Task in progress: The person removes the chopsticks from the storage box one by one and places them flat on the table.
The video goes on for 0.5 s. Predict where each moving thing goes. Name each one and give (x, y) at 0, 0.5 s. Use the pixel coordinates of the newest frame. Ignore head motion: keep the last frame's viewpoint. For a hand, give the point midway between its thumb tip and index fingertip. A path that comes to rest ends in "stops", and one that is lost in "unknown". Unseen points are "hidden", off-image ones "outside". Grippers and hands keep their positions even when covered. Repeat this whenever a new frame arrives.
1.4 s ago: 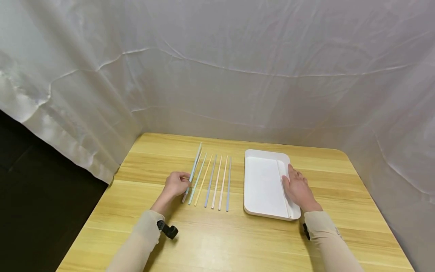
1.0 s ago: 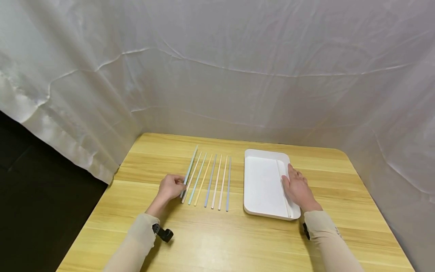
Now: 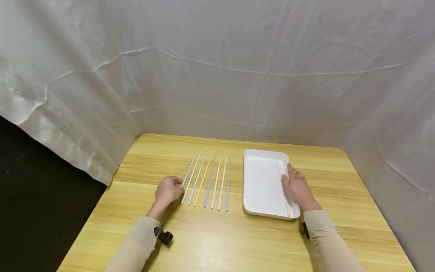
left hand: (183, 186) (193, 175)

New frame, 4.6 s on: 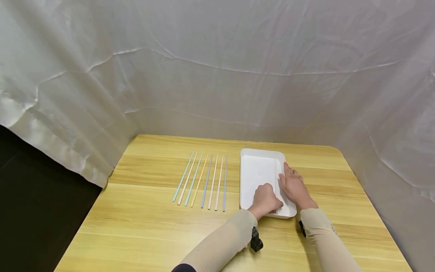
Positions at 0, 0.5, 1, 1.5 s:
cream white chopstick: (276, 186) (272, 184) (272, 184) (265, 178)
left hand: (279, 203) (274, 201) (274, 198) (264, 194)

